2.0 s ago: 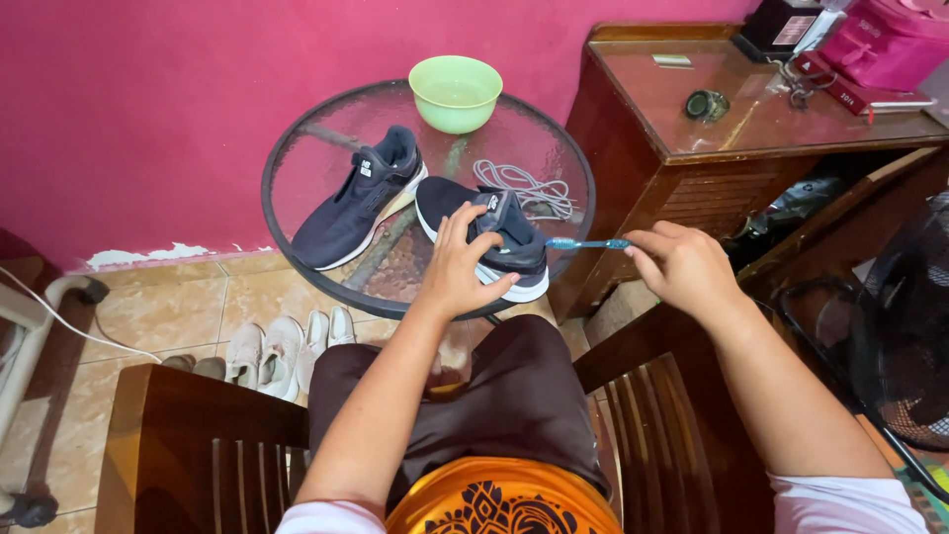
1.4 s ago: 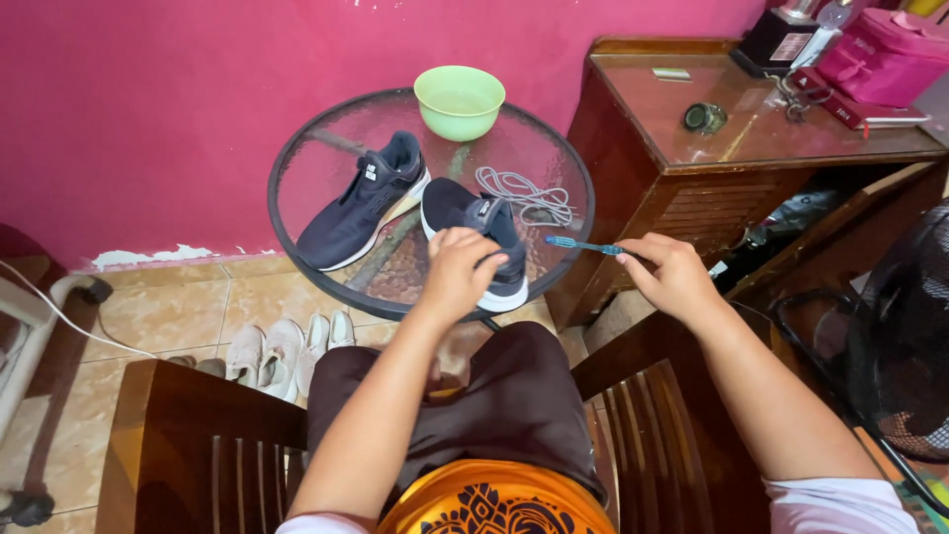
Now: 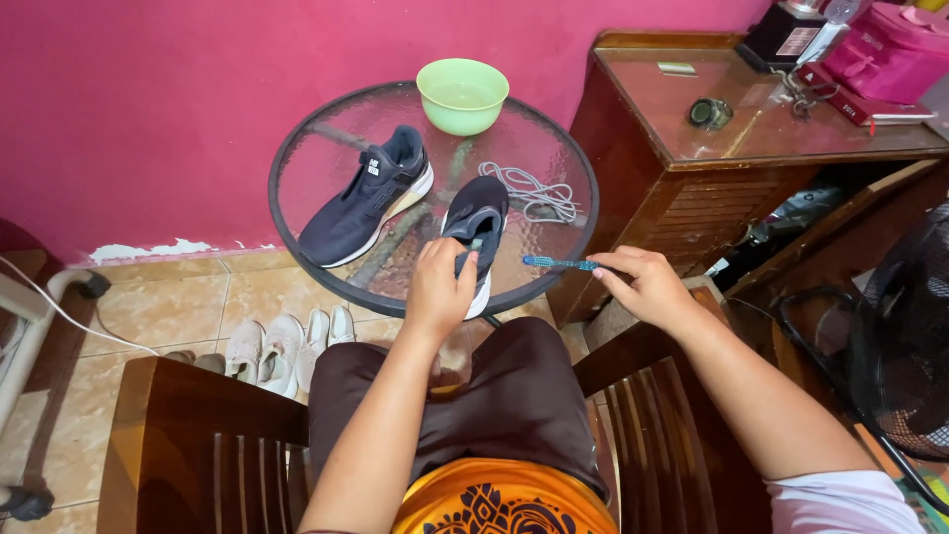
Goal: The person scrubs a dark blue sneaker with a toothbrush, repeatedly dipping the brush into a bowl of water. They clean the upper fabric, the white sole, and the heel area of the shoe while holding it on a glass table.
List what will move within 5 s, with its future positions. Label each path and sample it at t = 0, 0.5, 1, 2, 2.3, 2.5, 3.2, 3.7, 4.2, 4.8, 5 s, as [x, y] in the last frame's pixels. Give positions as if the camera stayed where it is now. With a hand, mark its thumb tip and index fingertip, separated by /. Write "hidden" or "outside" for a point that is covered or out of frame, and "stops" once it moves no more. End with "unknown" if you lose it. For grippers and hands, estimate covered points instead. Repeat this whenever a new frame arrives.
dark blue sneaker with white sole: [476, 237] [473, 237] [485, 234] [537, 254] [538, 252] [537, 252] [526, 247] [496, 242] [496, 244] [476, 239] [476, 238]
blue toothbrush: [565, 264] [562, 266] [563, 261] [544, 293] [555, 286] [542, 302] [580, 244] [580, 245] [578, 248] [548, 269] [523, 280]
left hand: [473, 255]/[465, 263] [485, 291]/[435, 242] [509, 292]/[473, 244] [507, 330]/[518, 260] [510, 330]/[520, 262] [527, 344]/[520, 266] [514, 315]/[501, 247] [484, 283]/[450, 232] [459, 268]/[460, 256] [500, 308]/[483, 250] [503, 299]/[464, 238]
right hand: [597, 271]/[588, 261] [595, 275]/[585, 264] [592, 274]/[580, 265] [589, 294]/[574, 284] [595, 287]/[586, 276] [581, 298]/[571, 287] [616, 258]/[608, 250] [610, 261]/[602, 250] [606, 263]/[596, 255] [584, 276]/[571, 268] [557, 287]/[547, 276]

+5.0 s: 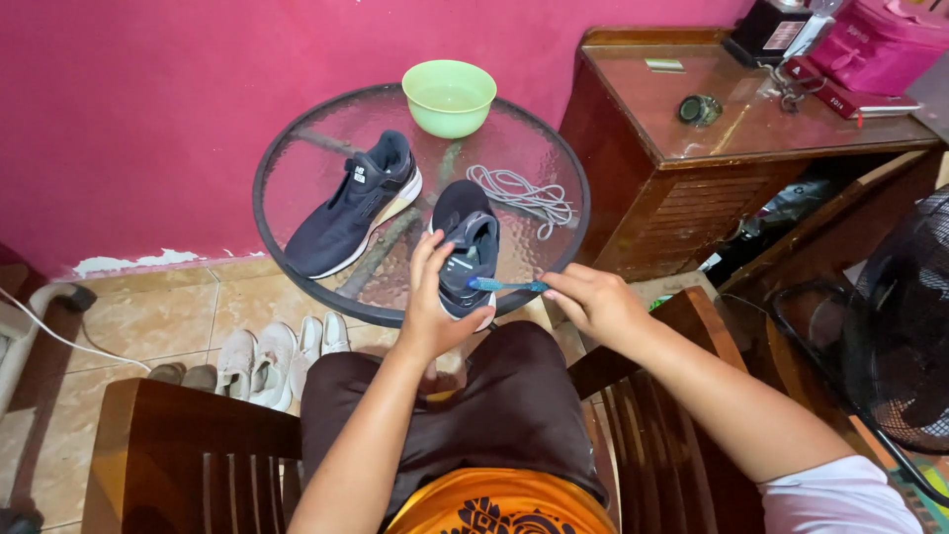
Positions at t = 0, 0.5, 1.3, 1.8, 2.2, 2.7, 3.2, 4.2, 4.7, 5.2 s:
blue toothbrush: [515, 286] [476, 289] [523, 277] [552, 274] [564, 276] [550, 271] [536, 270] [516, 269] [524, 267] [535, 267]
left hand: [495, 306]/[453, 245] [493, 314]/[457, 270] [525, 309]/[499, 243] [511, 307]/[488, 245] [511, 306]/[491, 252] stops
right hand: [549, 292]/[539, 282] [524, 295]/[526, 296] [567, 290]/[572, 290] [595, 283]/[601, 282] [607, 282]/[617, 285] [590, 278]/[593, 275] [577, 278]/[583, 275] [557, 276]/[561, 275] [565, 279]/[570, 278] [576, 275]/[573, 270]

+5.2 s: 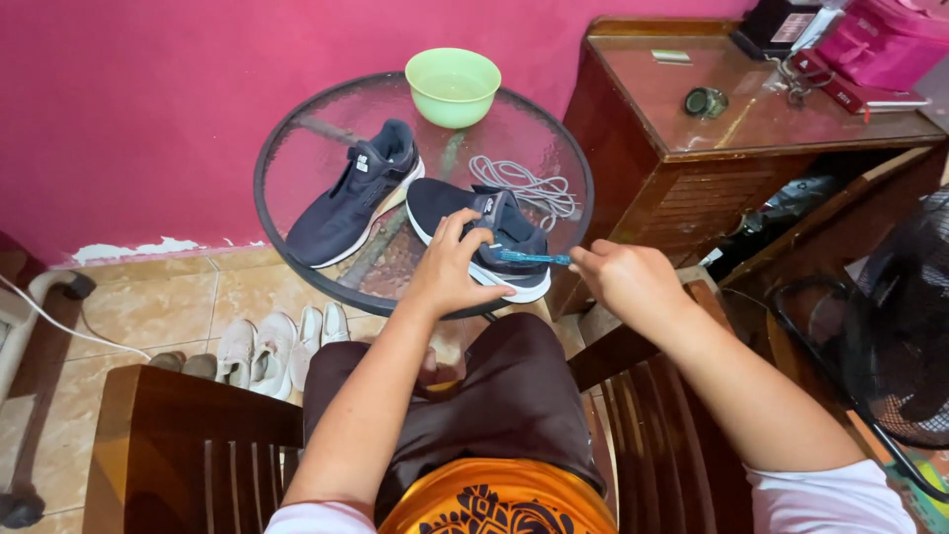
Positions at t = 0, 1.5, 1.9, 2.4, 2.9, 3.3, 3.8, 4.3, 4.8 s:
blue toothbrush: [538, 258] [538, 261] [585, 251] [574, 257] [557, 258] [523, 262] [524, 260] [518, 261] [527, 262]
right hand: [580, 266]/[576, 261] [578, 271]/[590, 270] [627, 256]/[629, 252] [616, 262]/[619, 257] [598, 266]/[602, 261] [565, 271]/[567, 264] [571, 273]/[575, 271] [564, 273]/[568, 270] [566, 268]/[569, 264]

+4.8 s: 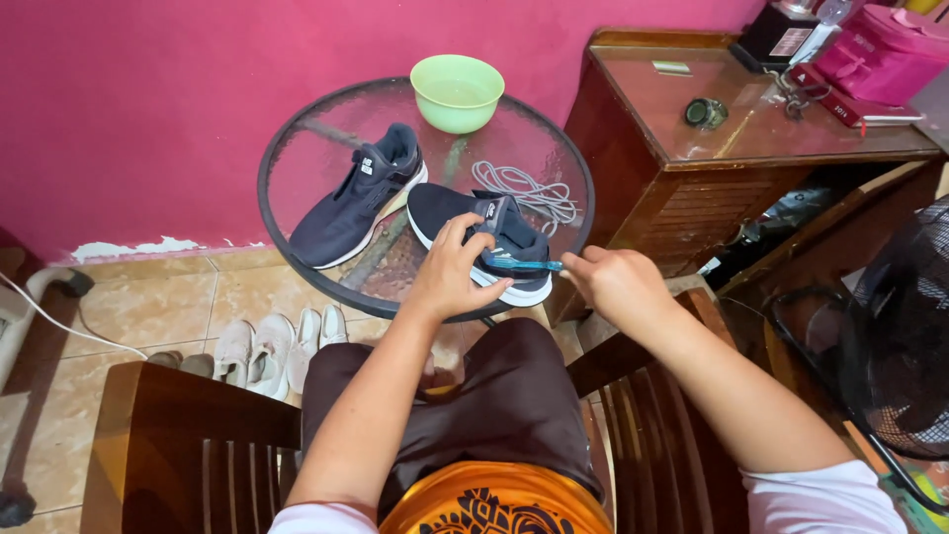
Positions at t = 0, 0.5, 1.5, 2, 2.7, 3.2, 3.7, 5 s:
dark blue sneaker with white sole: [479, 239] [480, 237] [479, 241] [476, 235] [466, 241] stops
blue toothbrush: [528, 266] [532, 272] [576, 239] [577, 239] [564, 247] [507, 274] [493, 277] [505, 257]
left hand: [507, 284]/[490, 249] [501, 285]/[489, 248] [510, 286]/[475, 246] [524, 259]/[522, 254] [457, 277]/[438, 244] [455, 286]/[416, 233] [437, 280]/[412, 236] [422, 273]/[399, 256]
right hand: [567, 272]/[570, 268] [567, 274]/[562, 263] [601, 249]/[594, 240] [596, 251]/[589, 241] [586, 258]/[578, 251] [542, 288]/[529, 276] [530, 286]/[523, 275] [535, 278]/[527, 265]

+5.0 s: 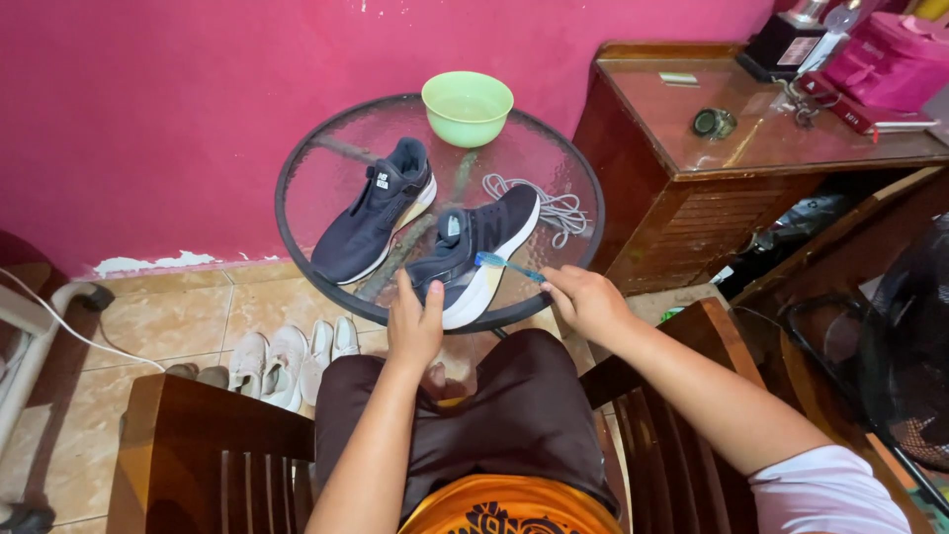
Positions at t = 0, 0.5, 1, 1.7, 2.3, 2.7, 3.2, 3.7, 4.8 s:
dark blue sneaker with white sole: [474, 252] [480, 253] [479, 251] [484, 251] [485, 258] [499, 268] [484, 236] [484, 235] [475, 247]
blue toothbrush: [516, 267] [502, 284] [505, 284] [508, 283] [561, 240] [553, 217] [520, 111] [496, 101] [534, 238]
left hand: [434, 284]/[412, 268] [442, 286]/[413, 261] [439, 286]/[412, 262] [443, 288]/[415, 264] [456, 292]/[429, 262] [491, 322]/[465, 264] [482, 303]/[456, 254] [481, 305]/[456, 258] [491, 309]/[441, 256]
right hand: [547, 287]/[538, 275] [538, 299]/[527, 286] [536, 302]/[525, 294] [549, 293]/[535, 281] [585, 264]/[575, 252] [583, 240]/[574, 226] [551, 135]/[546, 123] [530, 104]/[522, 113] [565, 278]/[554, 265]

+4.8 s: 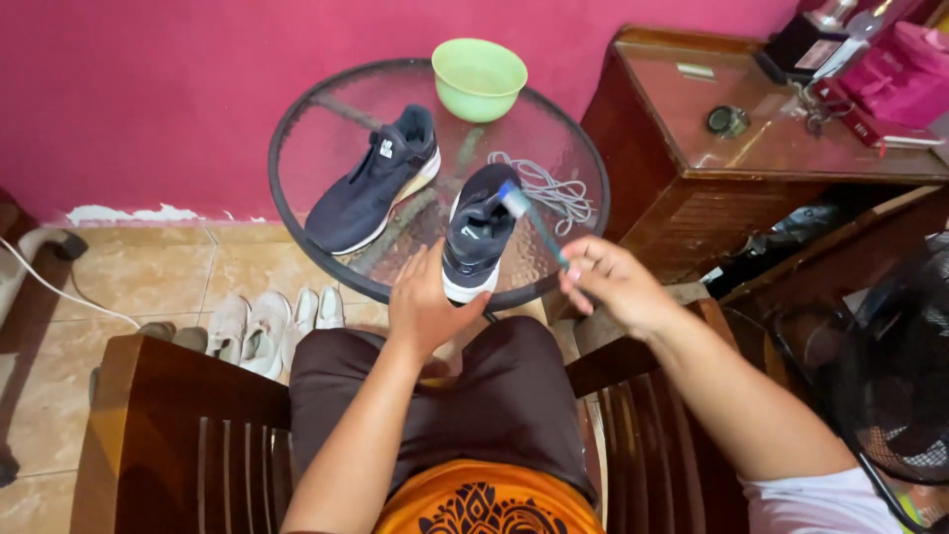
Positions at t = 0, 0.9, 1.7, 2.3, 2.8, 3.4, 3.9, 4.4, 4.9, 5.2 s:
dark blue sneaker with white sole: [479, 231] [499, 236] [481, 233] [479, 237] [478, 239] [502, 262] [514, 269] stops
blue toothbrush: [541, 228] [542, 246] [532, 266] [534, 250] [529, 254] [541, 308] [552, 320] [556, 301] [561, 302] [539, 295]
left hand: [489, 297]/[443, 238] [509, 282]/[461, 227] [490, 288]/[439, 235] [483, 283]/[432, 239] [479, 288]/[427, 247] [521, 323]/[480, 267] [536, 336]/[494, 298] [535, 345]/[497, 310] [533, 351]/[498, 312] [525, 345]/[490, 308]
right hand: [569, 272]/[559, 258] [589, 276]/[579, 259] [571, 281]/[560, 265] [570, 271]/[560, 256] [560, 274]/[551, 260] [615, 326]/[591, 308] [619, 343]/[604, 325] [633, 309]/[601, 297] [626, 314]/[598, 292] [608, 311]/[584, 294]

